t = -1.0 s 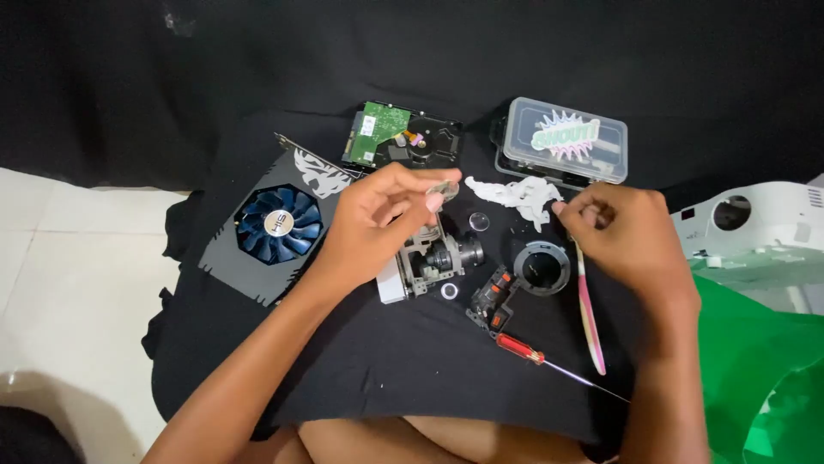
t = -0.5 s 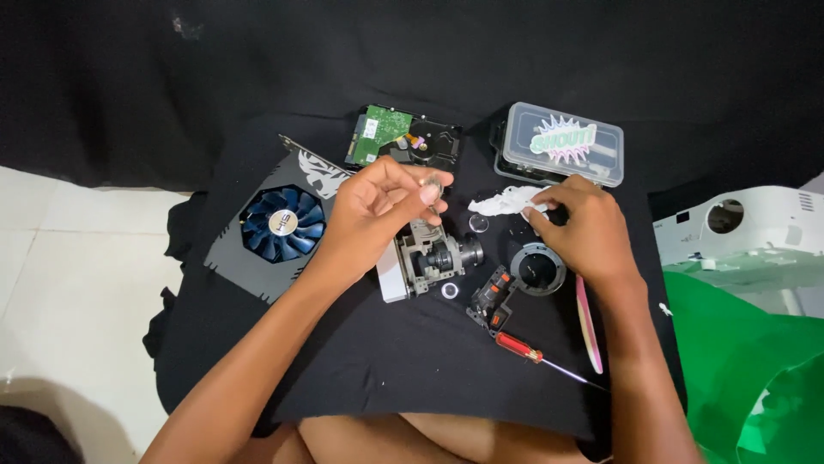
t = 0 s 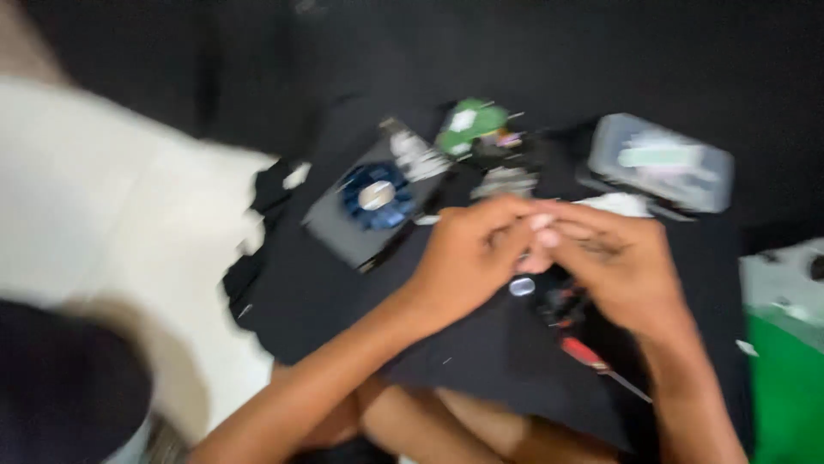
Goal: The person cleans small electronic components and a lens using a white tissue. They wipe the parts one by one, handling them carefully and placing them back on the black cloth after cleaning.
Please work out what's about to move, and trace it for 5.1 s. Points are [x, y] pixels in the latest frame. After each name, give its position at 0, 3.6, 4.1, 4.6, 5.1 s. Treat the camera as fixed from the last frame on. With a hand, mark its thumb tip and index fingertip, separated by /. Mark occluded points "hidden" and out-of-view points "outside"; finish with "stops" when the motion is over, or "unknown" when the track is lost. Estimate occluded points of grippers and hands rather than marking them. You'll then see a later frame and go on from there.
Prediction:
large white tissue wad: hidden outside outside outside [641, 248]

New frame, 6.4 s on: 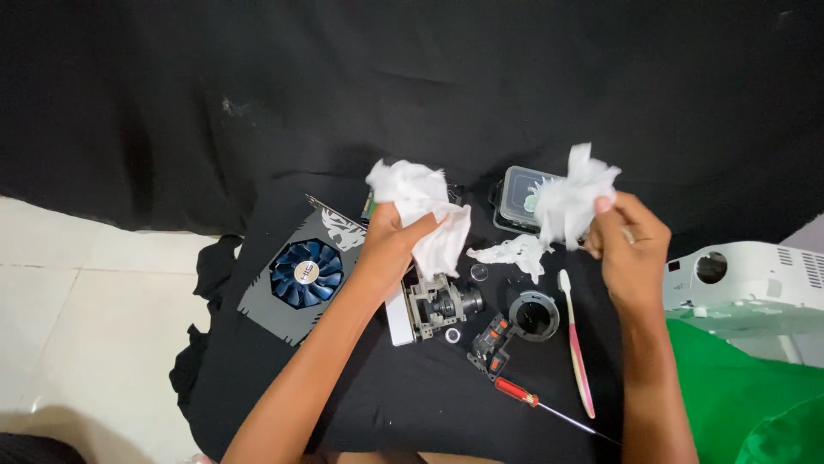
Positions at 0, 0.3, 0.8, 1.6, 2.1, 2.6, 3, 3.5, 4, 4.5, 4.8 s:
small round glass lens: [628, 235] [620, 228] [558, 253] [534, 232] [518, 218] [482, 217] [452, 216] [448, 211] [444, 206] [444, 204] [448, 210]
small twisted used tissue: [514, 253] [514, 253] [512, 251] [523, 270] [533, 286] stops
large white tissue wad: [422, 213] [439, 227] [456, 235] [438, 218] [445, 220] [448, 226] [451, 224] [472, 208] [481, 202] [459, 216] [474, 210]
torn white tissue piece: [574, 197] [564, 192] [568, 198] [552, 200] [572, 194] stops
left hand: [435, 219]/[420, 189] [433, 231]/[405, 201] [430, 213]/[406, 182] [426, 186]/[394, 161] [430, 205]/[392, 169] [434, 207]/[394, 169] [438, 204]/[398, 168] [459, 240]/[456, 225] [452, 217]/[448, 192] [450, 216]/[447, 187] [458, 221]/[455, 192]
right hand: [599, 201]/[585, 202] [604, 209]/[597, 208] [523, 256]/[508, 247] [580, 189]/[577, 188] [478, 224]/[480, 207] [467, 215]/[458, 202] [470, 211]/[470, 198] [481, 199]/[487, 198] [511, 177]/[497, 172] [445, 217]/[444, 201] [455, 206]/[464, 200]

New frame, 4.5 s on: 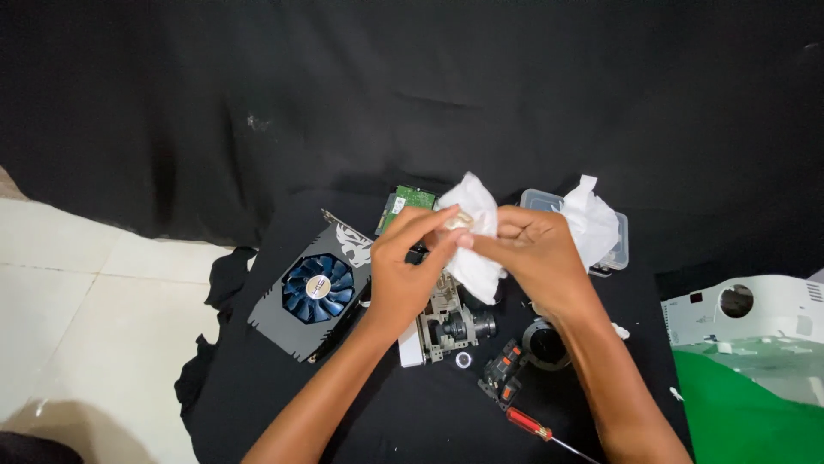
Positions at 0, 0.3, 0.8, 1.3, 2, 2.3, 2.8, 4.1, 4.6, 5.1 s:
large white tissue wad: [472, 235] [487, 230] [486, 228] [488, 238] [475, 222] [472, 244] [470, 242] [471, 247] [481, 212] [477, 217]
left hand: [464, 235]/[462, 205] [471, 240]/[470, 210] [477, 245]/[478, 222] [477, 245]/[478, 222] [447, 228]/[452, 192] [455, 240]/[458, 201] [470, 244]/[470, 223] [460, 233]/[467, 217] [451, 229]/[462, 207] [453, 242]/[461, 226]
right hand: [459, 235]/[458, 220] [469, 225]/[478, 220] [467, 231]/[474, 219] [470, 234]/[481, 226] [482, 236]/[467, 205] [476, 238]/[471, 232] [475, 239]/[471, 234] [481, 234]/[461, 245] [484, 222]/[475, 205] [483, 231]/[471, 219]

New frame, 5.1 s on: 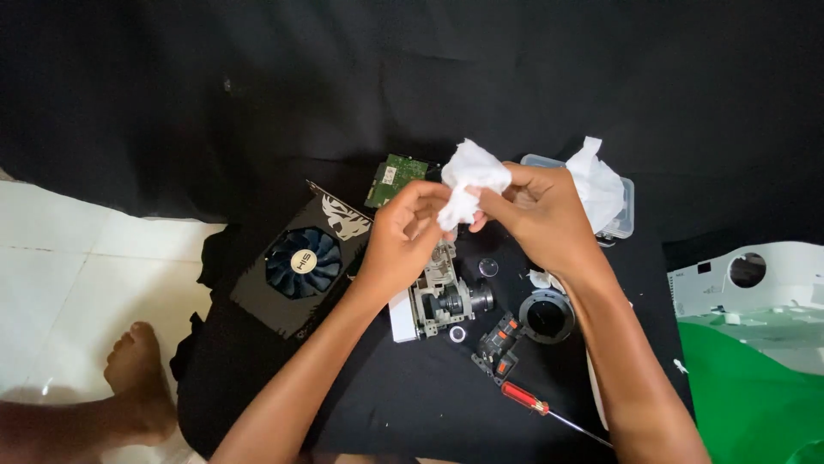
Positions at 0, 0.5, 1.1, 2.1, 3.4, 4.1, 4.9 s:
large white tissue wad: [470, 182] [467, 201] [471, 197] [460, 212] [483, 201] [491, 212] [499, 216]
left hand: [445, 211]/[453, 193] [446, 201]/[453, 191] [447, 198]/[462, 181] [440, 197]/[457, 180] [454, 215]/[467, 204] [461, 223]/[475, 218] [470, 226]/[476, 227]
right hand: [476, 197]/[462, 184] [468, 213]/[456, 198] [471, 199]/[457, 203] [460, 210]/[447, 197] [478, 208]/[468, 193] [478, 213]/[483, 218] [488, 213]/[492, 218]

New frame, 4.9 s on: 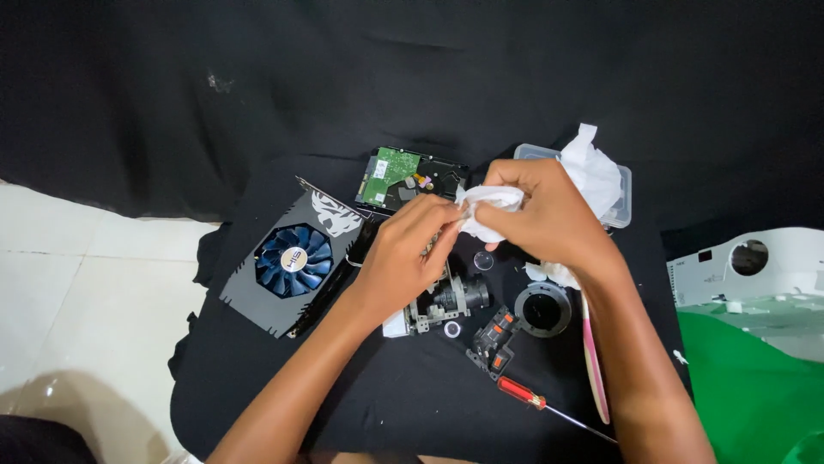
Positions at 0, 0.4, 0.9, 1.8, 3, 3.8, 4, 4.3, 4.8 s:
small round glass lens: hidden [467, 210] [465, 211] [461, 213] [442, 183] [437, 182] [436, 182] hidden hidden
large white tissue wad: [491, 210] [525, 186] [489, 193] [493, 203] [471, 199] [471, 206] [459, 204] [454, 206] [457, 216]
left hand: [460, 221]/[466, 222] [464, 219]/[471, 205] [460, 217]/[460, 214] [464, 222]/[469, 219] [444, 199]/[459, 178] [440, 202]/[450, 201] [425, 194]/[438, 197] [430, 196]/[439, 210] [432, 201]/[443, 195]
right hand: [479, 207]/[483, 212] [529, 186]/[505, 176] [475, 208]/[461, 206] [471, 219]/[470, 230] [458, 191]/[467, 227] [459, 196]/[457, 196] [463, 187]/[442, 185] [451, 202]/[444, 180] [449, 207]/[441, 193]

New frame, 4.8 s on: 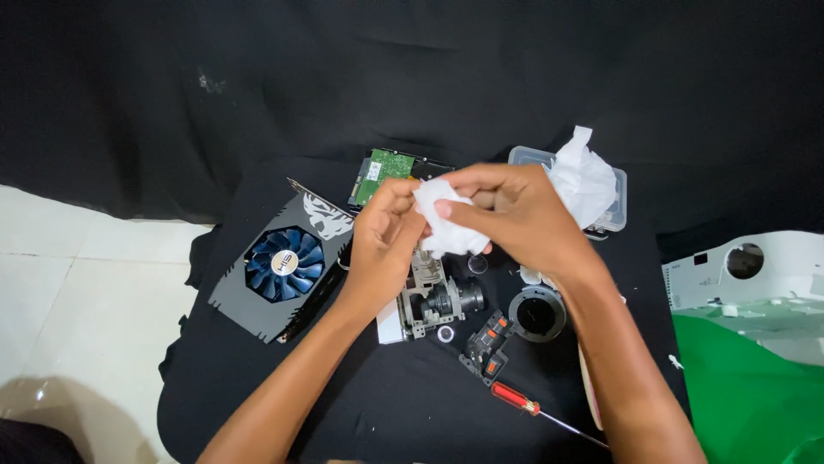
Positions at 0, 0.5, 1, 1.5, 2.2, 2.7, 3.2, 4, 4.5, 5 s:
small round glass lens: hidden hidden hidden hidden hidden hidden [431, 204] [435, 203] [430, 251] [419, 240]
large white tissue wad: [449, 219] [451, 216] [455, 216] [454, 218] [453, 218] [453, 229] [523, 175] [485, 234] [484, 273] [478, 299]
left hand: [424, 203]/[435, 198] [423, 203]/[432, 211] [430, 203]/[444, 197] [432, 205]/[442, 216] [432, 208]/[442, 212] [438, 205]/[440, 220] [432, 196]/[437, 198] [426, 210]/[432, 201] [439, 268]/[442, 229] [427, 252]/[430, 216]
right hand: [442, 210]/[433, 196] [444, 203]/[439, 200] [447, 205]/[437, 196] [450, 206]/[434, 195] [455, 208]/[429, 193] [459, 212]/[428, 206] [535, 156]/[516, 158] [450, 213]/[430, 203] [450, 262]/[438, 236] [490, 293]/[474, 274]

